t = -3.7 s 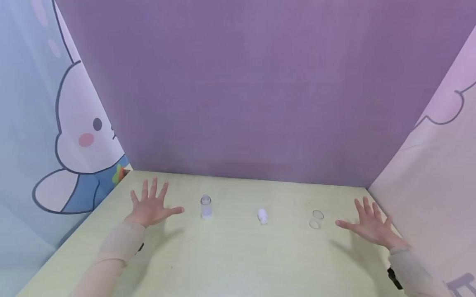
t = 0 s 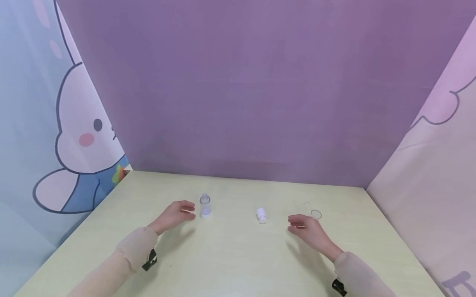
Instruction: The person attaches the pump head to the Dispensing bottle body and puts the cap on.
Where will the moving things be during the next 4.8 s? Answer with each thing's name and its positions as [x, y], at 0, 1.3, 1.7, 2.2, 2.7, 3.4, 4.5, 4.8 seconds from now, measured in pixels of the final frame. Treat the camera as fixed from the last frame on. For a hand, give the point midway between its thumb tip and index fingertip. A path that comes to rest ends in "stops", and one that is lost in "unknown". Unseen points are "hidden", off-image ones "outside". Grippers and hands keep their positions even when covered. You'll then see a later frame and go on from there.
left hand: [192, 211] [203, 212] [205, 213] [205, 213] [206, 212] [205, 212] [206, 213] [208, 215]
right hand: [288, 223] [268, 218] [263, 216] [259, 214] [257, 216] [258, 214] [264, 212] [265, 214]

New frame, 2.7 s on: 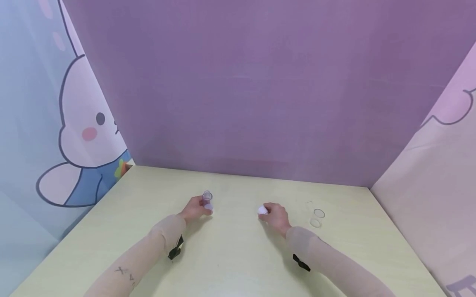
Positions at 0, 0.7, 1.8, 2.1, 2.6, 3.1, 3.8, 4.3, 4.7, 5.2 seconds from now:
clear dispensing bottle body: [207, 201] [207, 202] [208, 202] [210, 204] [212, 205] [214, 206] [217, 207] [219, 209] [222, 209] [224, 211]
white pump head: [263, 211] [264, 210] [270, 210] [272, 211] [273, 212] stops
left hand: [209, 208] [208, 208] [209, 209] [210, 212] [212, 214] [214, 214] [217, 215] [218, 215] [220, 216] [221, 216]
right hand: [259, 213] [261, 211] [267, 209] [268, 211] [270, 212] [270, 212] [272, 214] stops

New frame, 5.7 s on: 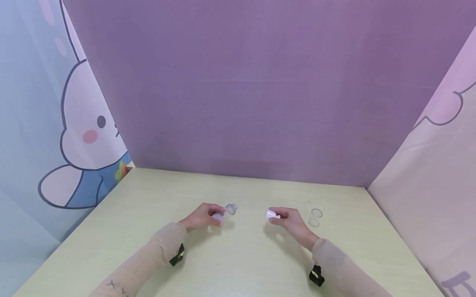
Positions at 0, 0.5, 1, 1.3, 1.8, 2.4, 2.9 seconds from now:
clear dispensing bottle body: [225, 213] [227, 214] [229, 216] [230, 216] [231, 217] [233, 218] [234, 219]
left hand: [222, 217] [224, 218] [226, 220] [227, 221] [228, 221] stops
right hand: [268, 215] [267, 215] [265, 216] [265, 216] [262, 217] [260, 217] [259, 218]

